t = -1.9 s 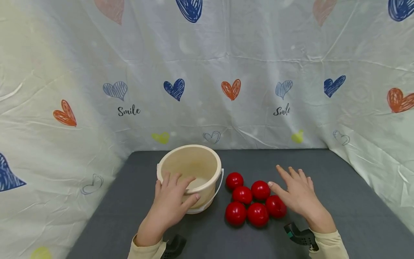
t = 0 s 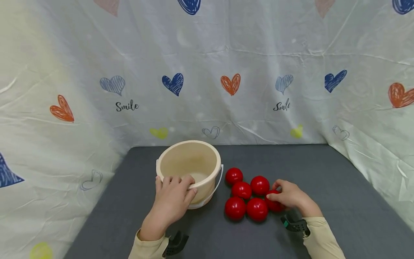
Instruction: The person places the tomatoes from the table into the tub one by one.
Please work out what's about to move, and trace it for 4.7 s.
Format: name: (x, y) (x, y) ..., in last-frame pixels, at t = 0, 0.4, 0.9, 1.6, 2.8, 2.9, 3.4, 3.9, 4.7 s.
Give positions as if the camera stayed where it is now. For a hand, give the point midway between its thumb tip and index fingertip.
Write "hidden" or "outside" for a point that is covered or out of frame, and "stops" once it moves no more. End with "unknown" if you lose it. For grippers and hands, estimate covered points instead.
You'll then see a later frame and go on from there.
red tomato: (275, 201) (276, 202) (279, 198) (243, 157) (193, 169) (193, 169) (193, 172) (194, 175) (194, 175)
right hand: (256, 192) (256, 192) (259, 188) (227, 149) (176, 164) (177, 164) (178, 160) (214, 148) (255, 163)

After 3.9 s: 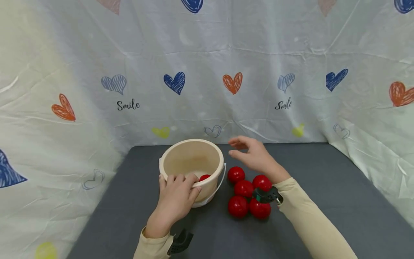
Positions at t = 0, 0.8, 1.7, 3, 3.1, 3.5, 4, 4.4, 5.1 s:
red tomato: (262, 183) (262, 183) (262, 184) (262, 184) (261, 184) (262, 176) (239, 144) (210, 149) (196, 170)
right hand: (216, 147) (258, 162) (247, 173) (245, 176) (245, 176) (246, 167) (223, 139) (194, 145) (180, 162)

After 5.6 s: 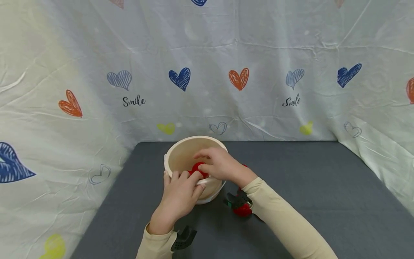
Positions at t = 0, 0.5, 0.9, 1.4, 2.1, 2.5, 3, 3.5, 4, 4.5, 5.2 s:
red tomato: (249, 187) (249, 187) (249, 187) (249, 187) (248, 187) (249, 187) (249, 187) (249, 187) (250, 186) (252, 184) (258, 177)
right hand: (187, 159) (229, 141) (247, 157) (241, 169) (235, 177) (234, 179) (233, 179) (233, 179) (236, 178) (238, 176) (245, 168)

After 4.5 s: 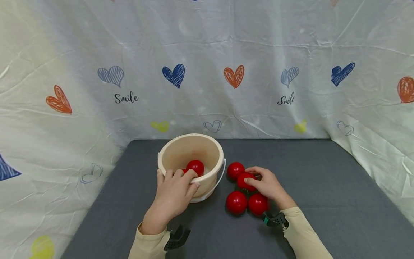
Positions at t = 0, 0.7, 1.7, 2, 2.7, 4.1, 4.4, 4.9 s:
red tomato: (246, 182) (252, 175) (217, 143) (196, 149) (191, 161) hidden hidden hidden
right hand: (232, 174) (239, 167) (203, 136) (182, 144) (177, 153) (233, 148) (244, 167) (246, 181)

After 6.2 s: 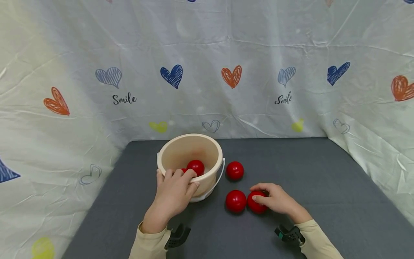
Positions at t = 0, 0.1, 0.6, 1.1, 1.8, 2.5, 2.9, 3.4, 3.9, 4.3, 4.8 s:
red tomato: (257, 202) (258, 202) (258, 199) (260, 186) (234, 144) (198, 151) (194, 160) (194, 162) hidden hidden hidden
right hand: (238, 192) (238, 191) (240, 189) (242, 177) (219, 136) (181, 145) (177, 154) (177, 157) (179, 155) (205, 136) (219, 153)

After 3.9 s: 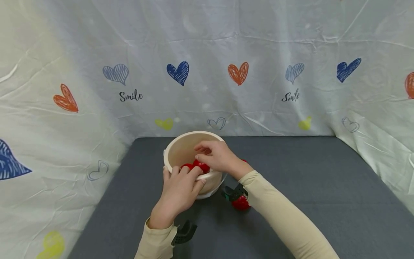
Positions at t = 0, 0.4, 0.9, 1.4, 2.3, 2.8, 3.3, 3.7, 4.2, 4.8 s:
red tomato: (240, 169) (240, 169) (240, 169) (240, 169) (241, 170) (246, 161) (233, 140) (206, 146) (197, 157) (198, 159)
right hand: (185, 152) (211, 133) (225, 150) (224, 161) (226, 163) (231, 153) (217, 133) (190, 140) (182, 151) (182, 153)

